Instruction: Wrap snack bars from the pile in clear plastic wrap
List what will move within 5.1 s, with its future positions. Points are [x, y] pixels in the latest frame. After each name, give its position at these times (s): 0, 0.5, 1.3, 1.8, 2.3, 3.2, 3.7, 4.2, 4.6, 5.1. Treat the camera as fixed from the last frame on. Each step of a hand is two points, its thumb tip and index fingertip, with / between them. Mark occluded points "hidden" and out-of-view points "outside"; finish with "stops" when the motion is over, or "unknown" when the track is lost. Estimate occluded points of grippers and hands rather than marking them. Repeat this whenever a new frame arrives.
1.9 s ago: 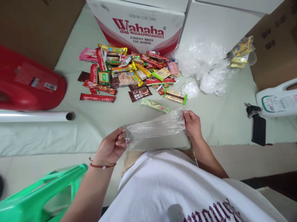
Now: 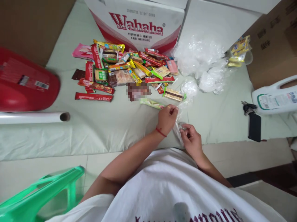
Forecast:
clear plastic wrap sheet: [180, 123] [182, 127] [185, 127] [172, 122] [161, 128] [157, 128] [153, 123] [152, 122] [149, 126] [150, 126]
left hand: [177, 109]/[178, 111] [173, 113]/[175, 116] [182, 130]/[184, 126] [166, 118]/[166, 122] [135, 112]/[136, 118] [126, 117]/[128, 119] [119, 114]/[122, 116] [138, 127]/[143, 123] [133, 118]/[134, 107] [134, 119]/[135, 107]
right hand: [180, 130]/[181, 128] [194, 128]/[193, 126] [183, 117]/[185, 118] [174, 124]/[174, 121] [181, 116]/[180, 116] [175, 106]/[174, 106] [139, 142]/[136, 142] [132, 151]/[125, 152] [148, 144]/[143, 142] [162, 75]/[165, 74]

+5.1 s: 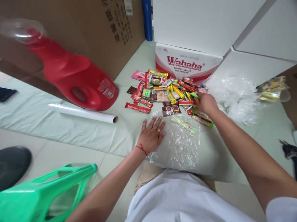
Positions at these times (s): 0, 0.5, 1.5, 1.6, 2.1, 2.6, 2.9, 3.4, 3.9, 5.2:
green-edged cracker packet: [196, 97] [180, 135] [171, 135] [171, 135] hidden hidden hidden hidden hidden hidden
green-edged cracker packet: [203, 119] [203, 119] [201, 118] [206, 119] [168, 130] [169, 131] [171, 134] [175, 133] [172, 132] [172, 136]
left hand: [163, 133]/[166, 122] [163, 132]/[166, 122] [162, 131]/[165, 122] [163, 131]/[166, 122] [162, 132]/[164, 124] [162, 132]/[166, 122] [162, 132]/[166, 122] [162, 131]/[165, 122] [162, 131]/[165, 122] [154, 168]/[158, 153]
right hand: [194, 98]/[196, 98] [181, 125]/[181, 127] [202, 122]/[204, 116] [205, 123]/[209, 118] [164, 138]/[174, 124] [171, 141]/[176, 131] [174, 135]/[180, 134] [171, 138]/[180, 136] [173, 139]/[178, 133] [194, 169]/[190, 156]

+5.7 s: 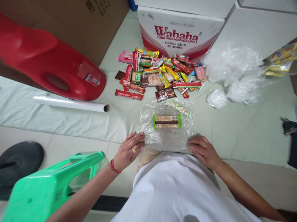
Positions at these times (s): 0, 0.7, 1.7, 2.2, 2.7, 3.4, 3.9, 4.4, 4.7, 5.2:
clear plastic wrap sheet: [167, 127] [166, 118] [167, 118] [160, 126] [161, 126] [171, 123] [170, 123] [162, 121] [166, 119] [167, 118]
left hand: [141, 147]/[146, 146] [131, 114]/[127, 108] [165, 128]/[171, 121] [139, 127]/[145, 129] [148, 125]/[143, 125] [168, 131]/[169, 119] [166, 132]/[168, 119] [167, 139]/[172, 134] [157, 130]/[162, 122] [161, 131]/[168, 122]
right hand: [193, 149]/[188, 148] [190, 113]/[189, 109] [168, 107]/[169, 108] [172, 133]/[163, 134] [169, 136]/[170, 138] [186, 116]/[185, 111] [181, 120]/[187, 123] [165, 121]/[162, 121] [165, 130]/[160, 122] [168, 139]/[160, 130]

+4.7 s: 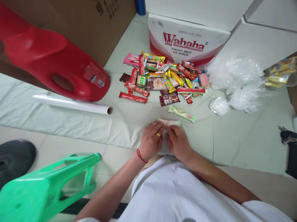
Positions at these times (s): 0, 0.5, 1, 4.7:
clear plastic wrap sheet: [169, 123] [169, 121] [172, 123] [296, 75]
green-edged cracker packet: [169, 123] [169, 121] [172, 123] [296, 75]
left hand: [160, 134]/[166, 127] [164, 136]/[172, 126] [173, 141]/[173, 123] [154, 134]/[155, 132]
right hand: [167, 134]/[163, 126] [170, 143]/[163, 134] [182, 133]/[174, 124] [283, 85]/[281, 86]

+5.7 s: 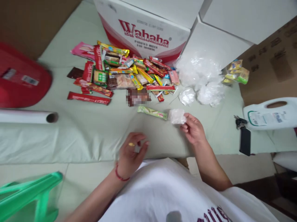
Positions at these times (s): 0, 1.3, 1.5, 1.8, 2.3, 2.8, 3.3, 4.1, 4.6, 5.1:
clear plastic wrap sheet: [177, 117] [159, 130] [159, 134] [156, 129] [159, 133] [163, 138] [163, 140] [162, 136] [157, 136] [145, 134]
left hand: [146, 142]/[146, 139] [156, 122]/[153, 127] [155, 123]/[152, 124] [153, 123]/[150, 123] [156, 131]/[151, 137] [157, 134]/[154, 139] [160, 131]/[155, 133] [138, 129]/[132, 129] [143, 136]/[136, 127] [131, 133]/[128, 126]
right hand: [183, 117]/[183, 117] [166, 138]/[163, 135] [165, 137]/[163, 135] [161, 135]/[160, 137] [167, 133]/[168, 136] [171, 130]/[169, 128] [167, 130]/[168, 131] [185, 125]/[186, 129] [169, 124]/[166, 116] [159, 126]/[158, 125]

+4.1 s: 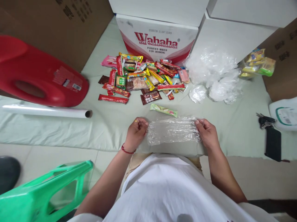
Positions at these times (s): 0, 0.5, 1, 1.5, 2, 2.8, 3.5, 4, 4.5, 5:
clear plastic wrap sheet: [172, 131] [167, 130] [156, 127] [155, 135] [169, 133] [168, 134] [168, 135] [161, 131] [143, 132] [154, 128]
left hand: [151, 123]/[146, 123] [155, 129]/[149, 121] [145, 126]/[142, 121] [139, 145]/[132, 135] [154, 122]/[154, 123] [151, 134]/[152, 137] [153, 119]/[154, 120] [126, 118]/[127, 122] [101, 136]/[104, 136] [141, 129]/[144, 119]
right hand: [196, 121]/[196, 125] [178, 119]/[176, 112] [168, 120]/[168, 119] [181, 146]/[176, 147] [192, 148]/[186, 148] [180, 123]/[177, 124] [182, 121]/[183, 121] [182, 115]/[182, 119] [152, 99]/[154, 99] [173, 130]/[172, 127]

